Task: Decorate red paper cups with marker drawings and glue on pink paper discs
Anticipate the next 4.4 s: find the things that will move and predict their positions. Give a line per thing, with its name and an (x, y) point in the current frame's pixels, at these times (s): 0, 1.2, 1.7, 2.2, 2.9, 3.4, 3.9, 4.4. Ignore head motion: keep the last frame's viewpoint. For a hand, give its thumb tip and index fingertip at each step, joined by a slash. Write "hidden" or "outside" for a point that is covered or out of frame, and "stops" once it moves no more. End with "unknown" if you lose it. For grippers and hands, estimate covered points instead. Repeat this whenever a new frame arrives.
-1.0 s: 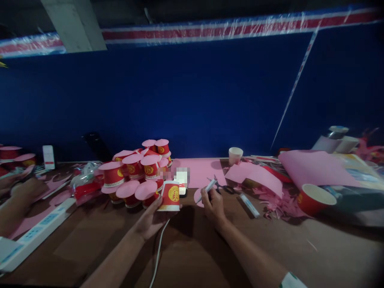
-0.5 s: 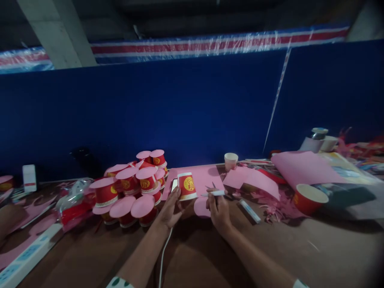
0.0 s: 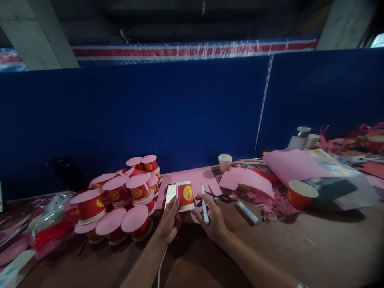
red paper cup with gold emblem: (185, 196) (181, 203) stops
white glue pen: (205, 206) (205, 206) (210, 212) (205, 220) stops
left hand: (180, 199)/(183, 195) (188, 216)/(183, 196) (187, 209)/(185, 198) (183, 205)/(182, 196) (186, 208)/(183, 196) (184, 211)/(183, 199) (185, 211)/(182, 199) (181, 204)/(183, 198)
right hand: (197, 211)/(198, 198) (196, 214)/(198, 200) (204, 212)/(198, 207) (197, 219)/(195, 217) stops

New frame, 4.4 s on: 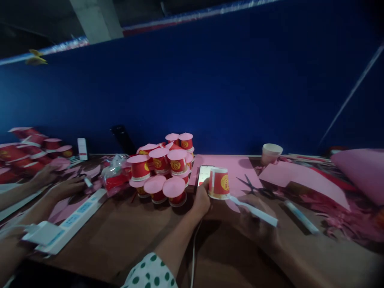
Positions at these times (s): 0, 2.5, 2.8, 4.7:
red paper cup with gold emblem: (219, 184) (212, 185) (211, 179) (212, 181)
white glue pen: (254, 211) (250, 191) stops
white glue pen with blue cap: hidden (81, 244) (211, 195) (252, 189)
left hand: (220, 185)/(221, 180) (213, 183)/(214, 180) (211, 181)/(209, 173) (210, 188)/(212, 180)
right hand: (241, 205)/(238, 202) (110, 253)/(80, 252) (223, 211)/(214, 193) (255, 192)/(247, 190)

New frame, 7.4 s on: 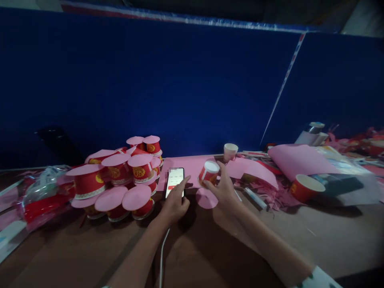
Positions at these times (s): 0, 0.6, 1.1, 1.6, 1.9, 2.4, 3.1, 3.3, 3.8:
red paper cup with gold emblem: (209, 174) (195, 175) stops
white glue pen with blue cap: (232, 190) (232, 190) (232, 187) (237, 184) (268, 190) (238, 187) (235, 190) (225, 205) (279, 194)
left hand: (185, 198)/(190, 177) (176, 185)/(175, 174) (179, 185)/(177, 175) (179, 186)/(177, 175) (179, 185)/(177, 175) (180, 185)/(178, 176) (204, 198)/(205, 186) (214, 207)/(217, 205) (200, 192)/(200, 189)
right hand: (206, 181)/(215, 161) (194, 184)/(201, 163) (231, 188)/(234, 187) (241, 190)/(239, 187) (266, 193)/(265, 192) (244, 190)/(240, 190) (226, 196)/(226, 192) (215, 210)/(217, 205) (290, 201)/(280, 192)

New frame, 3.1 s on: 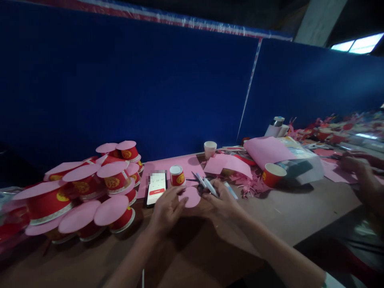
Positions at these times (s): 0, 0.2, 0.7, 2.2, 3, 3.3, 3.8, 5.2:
white glue pen with blue cap: (210, 187) (200, 203) (249, 185) hidden hidden hidden hidden hidden
left hand: (183, 199)/(184, 187) (193, 206)/(195, 204) (178, 194)/(180, 190) (180, 196)/(181, 192) (176, 195)/(177, 189) (168, 191)/(167, 184) (165, 190)/(165, 184) (162, 189)/(163, 183)
right hand: (203, 194)/(204, 190) (192, 209)/(195, 204) (258, 189)/(250, 182) (209, 203)/(202, 195) (218, 188)/(217, 186) (199, 182)/(198, 175) (178, 173)/(179, 167) (182, 183)/(185, 168)

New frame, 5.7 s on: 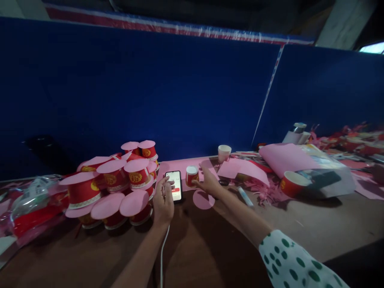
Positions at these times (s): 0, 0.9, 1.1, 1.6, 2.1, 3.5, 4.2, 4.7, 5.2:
red paper cup with gold emblem: (192, 177) (193, 176) (193, 176) (193, 176) (193, 176) (193, 176) (193, 175) (187, 185) (183, 202)
white glue pen: hidden (217, 181) (208, 190) (200, 197) (204, 200) (226, 181) (228, 179) (225, 182) (222, 186)
small blue pen cap: hidden (212, 175) (200, 179) (192, 192) (179, 202) hidden hidden hidden hidden
left hand: (168, 183)/(170, 178) (178, 185)/(177, 180) (188, 189)/(189, 184) (196, 194)/(198, 191) (183, 202)/(181, 196) (192, 189)/(188, 182) (199, 180)/(189, 174) (192, 189)/(182, 177) (189, 208)/(177, 190)
right hand: (193, 182)/(197, 165) (219, 186)/(217, 183) (210, 191)/(205, 192) (202, 200)/(198, 214) (202, 205)/(200, 213) (224, 187)/(226, 181) (228, 183)/(229, 181) (223, 185)/(221, 180) (222, 189)/(221, 186)

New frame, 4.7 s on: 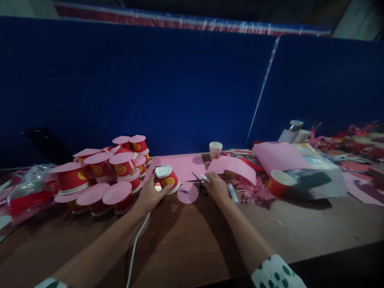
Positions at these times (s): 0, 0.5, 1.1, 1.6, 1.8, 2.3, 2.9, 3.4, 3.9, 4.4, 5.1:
red paper cup with gold emblem: (167, 179) (159, 195) (159, 200) (175, 193) (194, 210) (176, 193) (169, 199) (167, 194) (162, 206) (156, 224) (158, 219)
white glue pen: (206, 178) (203, 182) (209, 177) (202, 176) (201, 176) (196, 176) (195, 186) (197, 188) (198, 188) (195, 189) (193, 191)
left hand: (171, 184)/(164, 172) (163, 201)/(156, 183) (162, 206)/(156, 189) (177, 198)/(174, 184) (192, 224)/(194, 191) (176, 197)/(176, 182) (163, 195)/(174, 189) (159, 189)/(174, 187) (150, 203)/(175, 200) (140, 216)/(176, 213) (145, 211)/(176, 216)
right hand: (206, 181)/(206, 176) (205, 185)/(205, 182) (210, 181)/(213, 179) (206, 178)/(201, 176) (203, 180)/(203, 172) (196, 182)/(192, 176) (196, 189)/(192, 178) (196, 188)/(192, 179) (197, 188)/(193, 178) (194, 189)/(191, 179) (194, 192)/(188, 181)

